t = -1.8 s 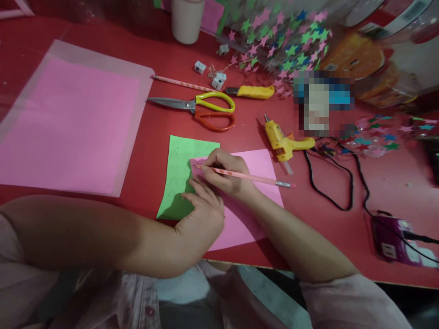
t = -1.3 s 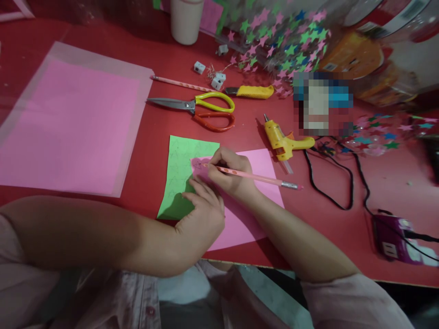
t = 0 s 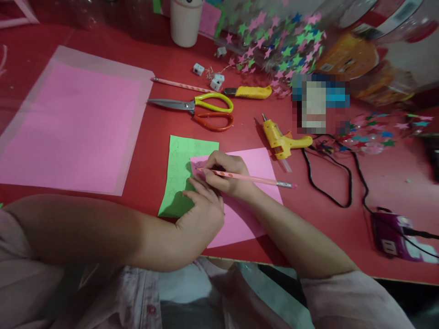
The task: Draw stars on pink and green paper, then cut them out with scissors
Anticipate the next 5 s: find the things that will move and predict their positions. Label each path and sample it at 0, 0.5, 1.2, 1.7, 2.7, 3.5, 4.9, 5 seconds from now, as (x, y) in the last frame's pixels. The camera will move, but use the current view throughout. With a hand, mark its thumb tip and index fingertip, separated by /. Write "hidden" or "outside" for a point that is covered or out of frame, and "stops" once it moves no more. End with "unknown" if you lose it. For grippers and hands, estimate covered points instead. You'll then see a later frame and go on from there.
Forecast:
pink pencil with eraser: (247, 177) (262, 158) (252, 159) (261, 161) (254, 164) (252, 163) (260, 164) (256, 165)
left hand: (212, 201)/(206, 183) (201, 201)/(203, 179) (199, 145)/(200, 139) (201, 151)/(205, 152) (200, 153)/(201, 150) stops
right hand: (204, 171)/(210, 174) (218, 147)/(224, 151) (213, 157)/(219, 154) (217, 161)/(219, 159) (214, 163)/(218, 165) (214, 156)/(220, 160) (216, 162)/(223, 164) (214, 162)/(221, 165)

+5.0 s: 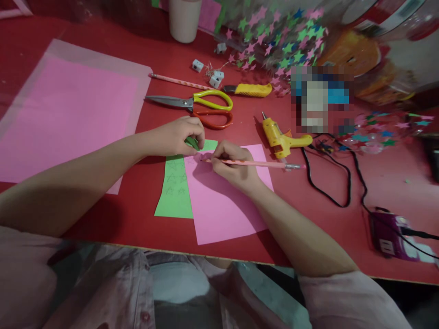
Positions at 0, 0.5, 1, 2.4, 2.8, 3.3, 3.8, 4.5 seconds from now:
pink pencil with eraser: (255, 164) (250, 166) (254, 166) (250, 170) (268, 142) (262, 153) (255, 160) (259, 168)
small pink paper sheet: (229, 192) (229, 192) (229, 192) (229, 192) (230, 191) (222, 199) (220, 192) (221, 193)
left hand: (200, 153)/(199, 149) (198, 152)/(199, 150) (199, 152)/(199, 149) (197, 152)/(199, 149) (196, 150)/(207, 147) (195, 164)/(205, 147) (191, 151)/(201, 149) (192, 152)/(202, 154)
right hand: (213, 161)/(220, 163) (208, 161)/(214, 162) (213, 159)/(220, 162) (210, 165)/(215, 168) (229, 137)/(236, 145) (228, 130)/(229, 142) (213, 158)/(216, 156) (216, 159)/(222, 162)

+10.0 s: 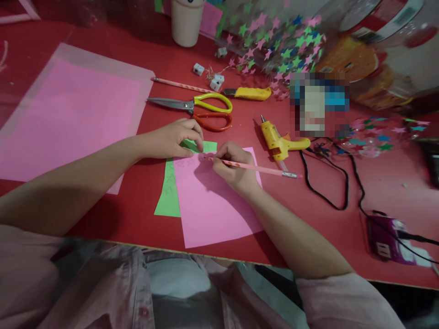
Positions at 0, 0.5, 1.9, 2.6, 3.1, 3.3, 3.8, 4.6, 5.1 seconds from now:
pink pencil with eraser: (254, 168) (254, 171) (257, 160) (252, 162) (253, 160) (253, 160) (259, 161) (259, 164) (249, 166)

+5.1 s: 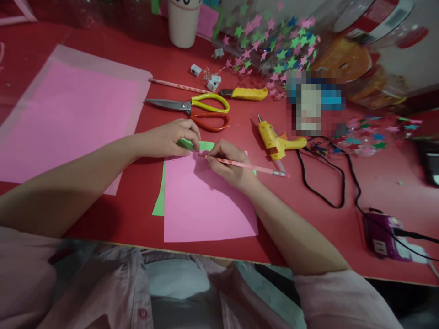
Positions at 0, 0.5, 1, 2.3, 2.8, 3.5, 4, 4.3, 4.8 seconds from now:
pink pencil with eraser: (246, 165) (249, 168) (254, 166) (248, 172) (266, 150) (253, 166) (251, 164) stops
small pink paper sheet: (209, 195) (209, 195) (209, 195) (209, 195) (205, 194) (197, 196) stops
right hand: (208, 158)/(213, 160) (214, 158)/(219, 160) (217, 157)/(223, 159) (210, 163)/(216, 165) (225, 138)/(229, 149) (211, 160)/(215, 159) (211, 159)/(215, 161) (210, 158)/(215, 161) (211, 154)/(217, 158)

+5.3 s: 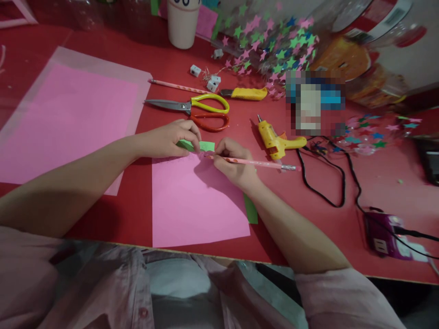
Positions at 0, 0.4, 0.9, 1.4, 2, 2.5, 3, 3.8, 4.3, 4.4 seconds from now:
pink pencil with eraser: (252, 163) (257, 162) (251, 165) (246, 169) (246, 170) (247, 167) (248, 169) (255, 168) (250, 172) (250, 172)
right hand: (213, 156)/(221, 159) (216, 158)/(222, 161) (212, 158)/(217, 161) (208, 160)/(211, 162) (208, 160)/(211, 163) (209, 159)/(212, 161) (210, 159)/(215, 161) (216, 156)/(221, 159) (211, 161)/(216, 165) (211, 162)/(214, 165)

